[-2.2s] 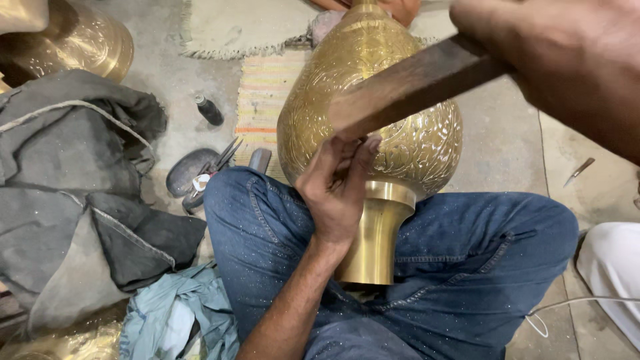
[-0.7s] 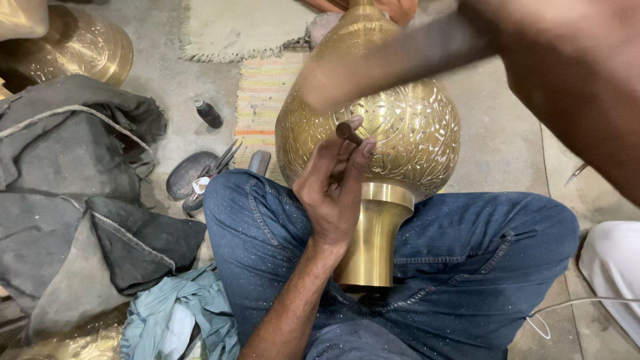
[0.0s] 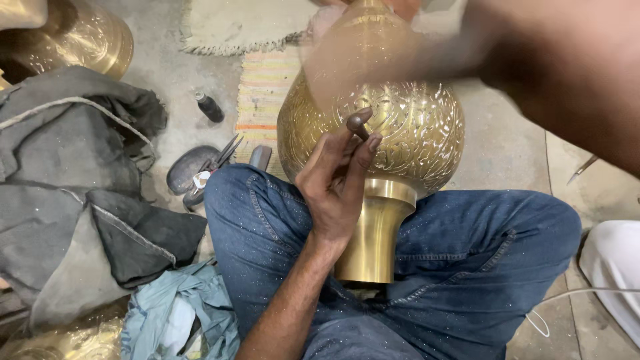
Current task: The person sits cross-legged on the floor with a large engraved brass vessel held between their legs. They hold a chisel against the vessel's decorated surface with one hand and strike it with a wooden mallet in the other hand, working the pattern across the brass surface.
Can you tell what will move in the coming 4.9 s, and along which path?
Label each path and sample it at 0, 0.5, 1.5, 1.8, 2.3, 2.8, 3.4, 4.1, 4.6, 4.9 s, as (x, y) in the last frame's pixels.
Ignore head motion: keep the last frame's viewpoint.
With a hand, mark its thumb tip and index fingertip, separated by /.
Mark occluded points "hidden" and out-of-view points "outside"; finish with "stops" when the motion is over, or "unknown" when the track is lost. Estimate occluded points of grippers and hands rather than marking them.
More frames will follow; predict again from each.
wooden mallet stick: (420, 60) (425, 80) (431, 109) (435, 93) (490, 51) (416, 109) (433, 116) (423, 121) (428, 126) (451, 128)
small metal chisel: (360, 128) (363, 134) (359, 148) (358, 151) (356, 157) hidden hidden hidden hidden (229, 134)
left hand: (372, 144)/(365, 123) (373, 147)/(367, 125) (369, 152)/(368, 136) (370, 153)/(367, 138) (370, 163)/(360, 144) (369, 164)/(361, 149) (369, 167)/(360, 150) (365, 168)/(357, 153) (363, 168)/(353, 156) (241, 138)/(221, 122)
right hand: (497, 54)/(490, 44) (474, 73)/(467, 51) (478, 93)/(481, 67) (487, 84)/(500, 65) (469, 79)/(470, 60) (475, 62)/(467, 57) (482, 86)/(483, 73) (451, 106)/(446, 79) (489, 78)/(476, 60) (496, 114)/(499, 95)

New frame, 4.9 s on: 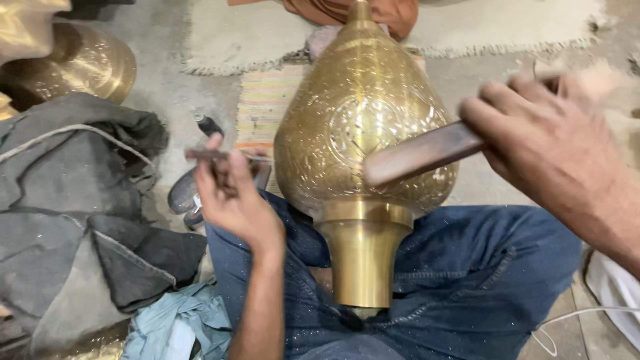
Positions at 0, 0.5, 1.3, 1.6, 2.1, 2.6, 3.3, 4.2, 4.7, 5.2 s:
wooden mallet stick: (445, 145) (475, 155) (464, 140) (464, 141) (456, 162) (463, 156) (464, 153) (483, 136) (487, 137) (499, 151)
small metal chisel: (226, 156) (267, 137) (357, 164) (372, 169) hidden hidden hidden hidden hidden hidden
left hand: (238, 160)/(219, 144) (274, 134)/(284, 135) (376, 177)/(372, 157) (389, 176)/(389, 164) (376, 186)/(373, 171) (381, 183)/(375, 157) (381, 183)/(378, 162) (384, 185)/(383, 167) (381, 183)/(378, 170) (377, 186)/(379, 168)
right hand: (489, 130)/(490, 113) (458, 159)/(456, 151) (480, 164)/(494, 129) (482, 150)/(482, 108) (504, 143)/(507, 120) (517, 144)/(527, 134) (520, 141)/(533, 137) (518, 125)/(522, 115) (508, 130)/(519, 123) (504, 137)/(521, 123)

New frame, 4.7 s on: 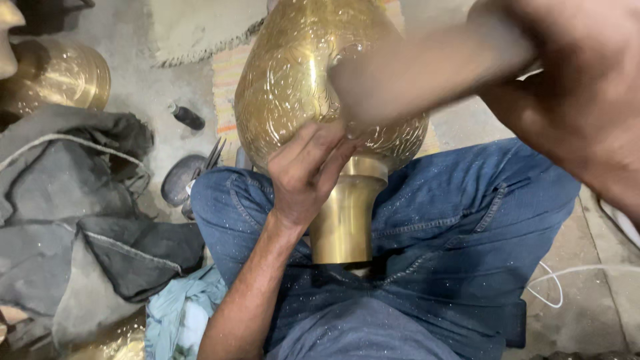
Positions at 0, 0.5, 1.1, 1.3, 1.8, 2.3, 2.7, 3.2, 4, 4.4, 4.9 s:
wooden mallet stick: (440, 68) (450, 80) (442, 94) (441, 92) (432, 116) (439, 102) (443, 86) (431, 72) (366, 20) (378, 59) (383, 62)
small metal chisel: hidden hidden (239, 150) (289, 125) (249, 88) (275, 121) (301, 140) (307, 127) (318, 122) hidden hidden
left hand: (350, 143)/(340, 129) (346, 147)/(342, 126) (252, 150)/(235, 132) (314, 136)/(300, 109) (272, 96)/(252, 69) (292, 127)/(276, 104) (323, 143)/(306, 127) (329, 131)/(313, 118) (334, 135)/(318, 114) (344, 132)/(323, 109) (341, 131)/(322, 107)
right hand: (461, 55)/(471, 44) (453, 63)/(468, 42) (464, 103)/(471, 81) (459, 106)/(471, 85) (450, 129)/(457, 108) (461, 119)/(469, 96) (462, 104)/(477, 83) (447, 80)/(463, 59) (409, 23)/outside (440, 39)/(420, 1) (451, 38)/(424, 5)

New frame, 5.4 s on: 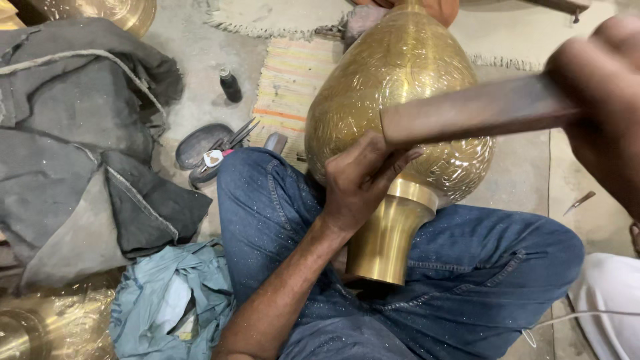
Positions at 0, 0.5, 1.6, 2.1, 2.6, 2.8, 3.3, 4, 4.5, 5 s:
wooden mallet stick: (490, 110) (500, 101) (490, 121) (499, 118) (509, 115) (519, 95) (538, 92) (541, 117) (535, 114) (513, 101)
left hand: (416, 157)/(404, 150) (417, 160)/(412, 142) (409, 159)/(405, 143) (428, 156)/(423, 124) (416, 156)/(412, 138) (412, 158)/(408, 136) (409, 164)/(407, 140) stops
right hand: (554, 108)/(564, 92) (545, 98)/(557, 90) (553, 110)/(571, 104) unknown

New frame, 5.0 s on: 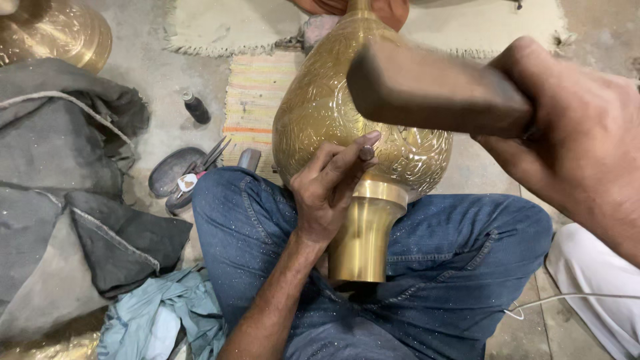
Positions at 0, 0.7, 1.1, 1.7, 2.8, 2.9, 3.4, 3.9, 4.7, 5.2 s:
wooden mallet stick: (450, 95) (427, 94) (377, 135) (364, 141) (319, 143) (364, 151) (348, 138) (351, 132) (385, 155) (381, 159)
small metal chisel: (367, 153) (345, 159) hidden hidden hidden hidden (325, 172) (332, 172) hidden hidden
left hand: (367, 167)/(363, 142) (354, 167)/(341, 153) (350, 174)/(339, 159) (345, 161)/(340, 151) (346, 169)/(337, 158) (345, 170)/(332, 160) (346, 172)/(336, 158) (349, 172)/(344, 161) (333, 176)/(330, 173) (335, 179)/(335, 169)
right hand: (497, 129)/(499, 97) (482, 100)/(483, 78) (399, 83)/(399, 56) (435, 86)/(422, 57) (414, 117)/(427, 79) (421, 113)/(432, 87) (428, 121)/(436, 91) (424, 122)/(429, 96) (434, 107)/(434, 94) (442, 122)/(439, 108)

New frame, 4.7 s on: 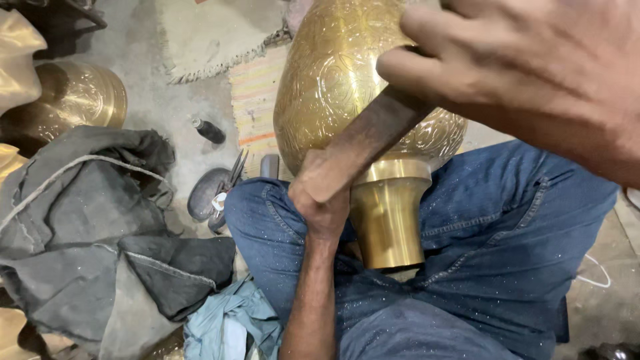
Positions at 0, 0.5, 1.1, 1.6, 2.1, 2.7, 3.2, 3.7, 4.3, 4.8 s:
wooden mallet stick: (378, 130) (381, 134) (383, 121) (364, 149) (349, 152) (318, 176) (336, 155) (347, 139) (359, 164) (415, 71)
left hand: (340, 162)/(335, 160) (346, 163)/(343, 154) (346, 163)/(347, 155) (341, 168)/(334, 156) (348, 175)/(334, 167) (342, 177)/(331, 161) (338, 179)/(321, 163) (335, 177)/(334, 172) (334, 177)/(330, 166) (351, 147)/(333, 130)
right hand: (419, 60)/(413, 46) (439, 72)/(429, 58) (430, 79)/(423, 56) (418, 91)/(399, 64) (411, 87)/(401, 68) (431, 95)/(422, 78) (439, 106)/(441, 85) (396, 91)/(381, 67) (433, 95)/(445, 84) (457, 67)/(472, 56)

